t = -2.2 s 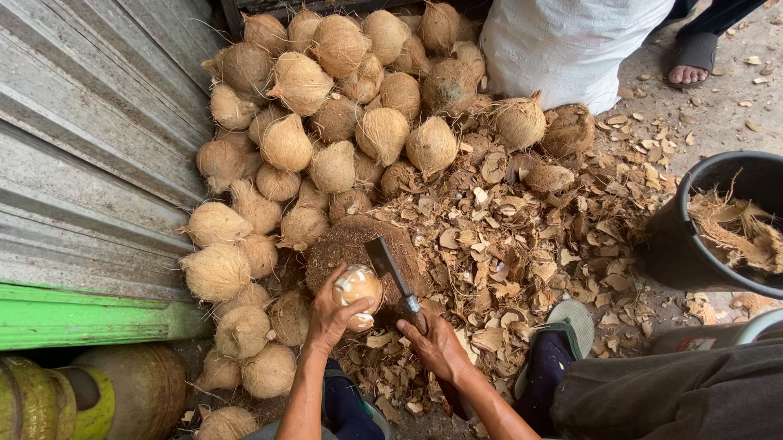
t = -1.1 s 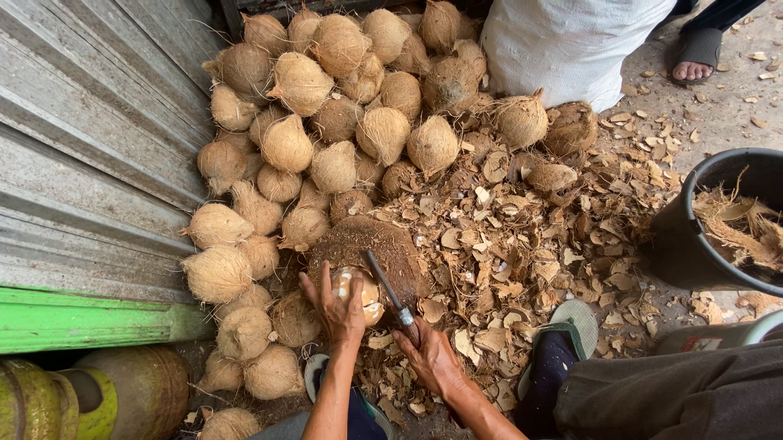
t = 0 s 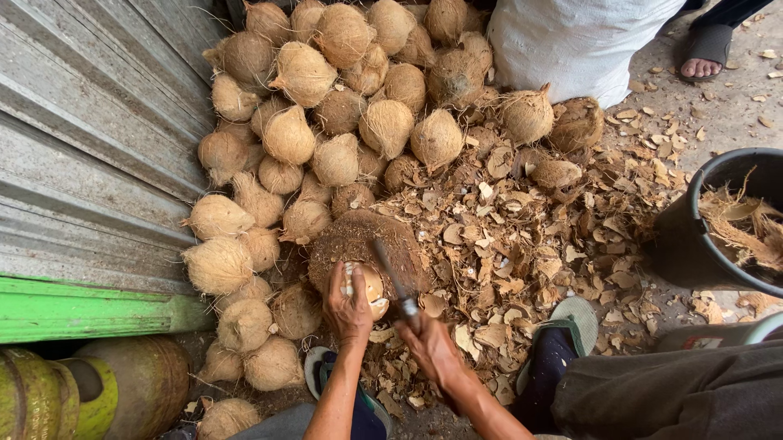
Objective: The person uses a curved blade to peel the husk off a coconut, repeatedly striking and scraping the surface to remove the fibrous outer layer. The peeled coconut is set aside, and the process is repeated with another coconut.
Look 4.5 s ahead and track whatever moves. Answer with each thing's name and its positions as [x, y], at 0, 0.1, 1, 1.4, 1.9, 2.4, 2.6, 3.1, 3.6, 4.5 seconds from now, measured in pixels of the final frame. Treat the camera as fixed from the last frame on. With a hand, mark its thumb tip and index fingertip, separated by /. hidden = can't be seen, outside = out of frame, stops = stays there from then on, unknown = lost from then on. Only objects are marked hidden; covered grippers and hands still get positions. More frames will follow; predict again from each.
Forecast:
cleaver with wooden handle: [407, 306] [406, 313] [412, 312] [407, 307] [411, 303] [413, 301] [415, 302] [425, 293] stops
peeled coconut: [361, 291] [362, 298] [358, 301] [362, 289] [353, 301] [347, 283] [343, 285] [341, 289] [144, 380] hidden
brown-skinned coconut chunk: hidden hidden hidden hidden [389, 393] outside stops
left hand: [358, 273]/[342, 261] [355, 274]/[348, 267] [351, 277]/[336, 267] [357, 279]/[339, 264] [375, 304]/[362, 285] [324, 299]/[318, 288] [355, 290]/[333, 269] [348, 306]/[338, 282] [160, 386]/[149, 393] outside/[358, 415]
right hand: [402, 321]/[415, 337] [396, 327]/[409, 341] [401, 326]/[412, 338] [400, 329]/[406, 335] [398, 323]/[406, 331] [400, 320]/[411, 331] [401, 320]/[414, 331] [410, 315]/[422, 326] [422, 316]/[432, 322] [413, 313]/[426, 322]

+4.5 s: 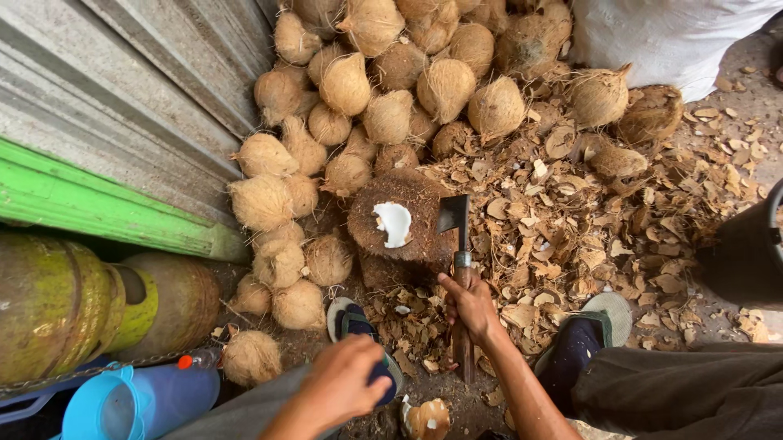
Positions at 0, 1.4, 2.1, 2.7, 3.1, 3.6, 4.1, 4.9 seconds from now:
cleaver with wooden handle: [462, 259] [467, 254] [446, 270] [454, 264] [459, 266] [449, 277] [446, 286] [451, 284]
white coconut piece with shell: [393, 224] [393, 224] [393, 224] [392, 215] [394, 222] [405, 240] [395, 246] [403, 243]
left hand: [383, 387]/[374, 361] [190, 355]/[185, 366] [327, 242]/[321, 218] [371, 238]/[369, 209] [374, 232]/[372, 219] [384, 251]/[393, 242] [388, 258]/[375, 239] [387, 240]/[384, 236]
right hand: [442, 277]/[454, 288] [448, 273]/[457, 285] [444, 286]/[446, 294] [444, 287]/[451, 279] [446, 288]/[453, 293] [439, 295]/[448, 305] [440, 304]/[451, 317] [443, 299]/[452, 314]

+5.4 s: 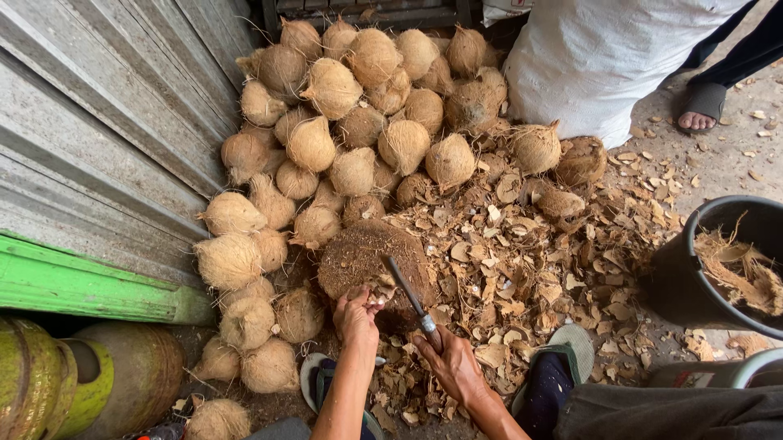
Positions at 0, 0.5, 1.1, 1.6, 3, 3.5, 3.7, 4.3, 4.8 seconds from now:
right hand: [420, 338]/[432, 352] [414, 336]/[420, 336] [420, 333]/[424, 340] [417, 341]/[435, 356] [426, 335]/[435, 331] [428, 338]/[433, 353] [421, 338]/[429, 351] [410, 349]/[422, 363] [422, 340]/[433, 340]

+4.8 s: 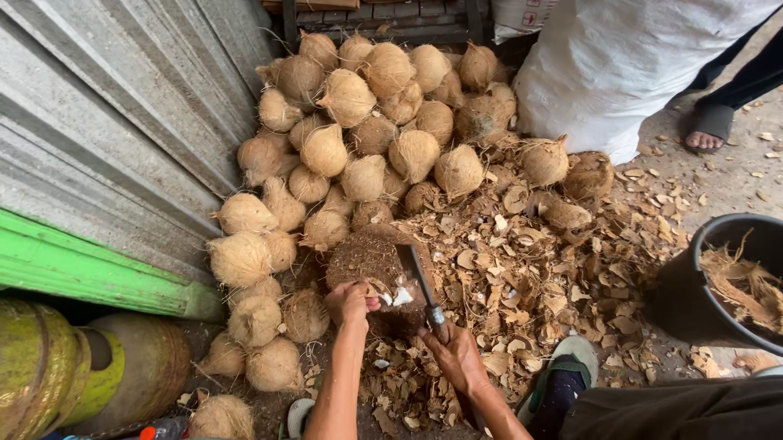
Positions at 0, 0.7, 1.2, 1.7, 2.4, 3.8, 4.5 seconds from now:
cleaver with wooden handle: [436, 315] [417, 332] [415, 328] [412, 326] [403, 330] [415, 316] [426, 319]
white coconut piece with shell: [380, 293] [371, 299] [376, 296] [374, 296] [364, 294] [379, 296] [379, 292]
right hand: [422, 333]/[432, 334] [411, 346]/[424, 353] [404, 338]/[414, 341] [407, 343]/[415, 355] [401, 336]/[399, 342] [407, 329]/[415, 326] [413, 333]/[420, 335]

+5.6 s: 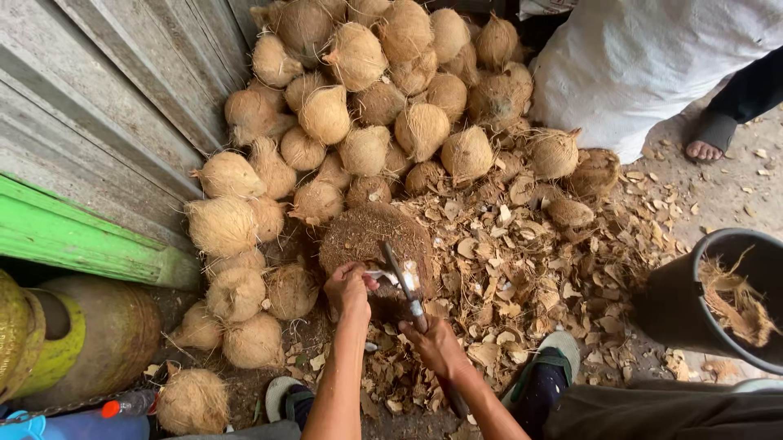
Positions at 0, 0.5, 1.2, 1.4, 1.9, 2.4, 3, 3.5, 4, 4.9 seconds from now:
cleaver with wooden handle: [415, 307] [427, 298] [414, 304] [418, 298] [429, 306] [426, 308] [420, 314] [410, 316] stops
white coconut piece with shell: [383, 275] [384, 269] [378, 270] [377, 276] [371, 268] [371, 287] [379, 281] [367, 278] stops
left hand: [360, 267]/[359, 264] [363, 260]/[359, 256] [359, 258]/[358, 254] [357, 258]/[353, 256] [387, 277]/[377, 275] [361, 280]/[364, 272] [381, 278]/[382, 279] [369, 278]/[374, 284] [367, 285]/[375, 293] [364, 287]/[373, 301]
right hand: [404, 321]/[408, 334] [410, 312]/[423, 325] [406, 319]/[417, 338] [407, 316]/[414, 316] [415, 326]/[427, 313] [411, 326]/[414, 321] [411, 331]/[422, 345] [403, 333]/[411, 340] [398, 337]/[413, 353] [402, 333]/[406, 343]

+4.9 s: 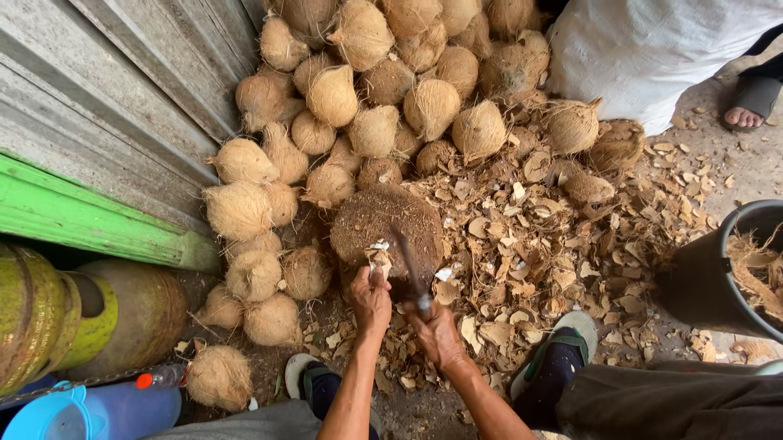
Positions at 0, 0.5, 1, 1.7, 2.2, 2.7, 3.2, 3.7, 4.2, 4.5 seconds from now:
cleaver with wooden handle: [423, 302] [435, 284] [415, 302] [420, 300] [419, 296] [414, 288] [429, 282] [412, 305] [409, 298] [409, 298]
left hand: [373, 270]/[382, 285] [365, 272]/[370, 277] [363, 261]/[368, 261] [365, 260]/[370, 262] [366, 262]/[371, 267] [365, 258]/[369, 262] [362, 260]/[366, 259] [356, 262]/[357, 257] [359, 255]/[357, 251] [359, 254]/[358, 251]
right hand: [411, 315]/[416, 325] [419, 304]/[427, 307] [410, 319]/[411, 322] [415, 308]/[413, 322] [414, 307]/[417, 319] [409, 313]/[411, 321] [412, 301]/[435, 291] [405, 320]/[417, 331] [406, 315]/[405, 318] [404, 311]/[407, 320]

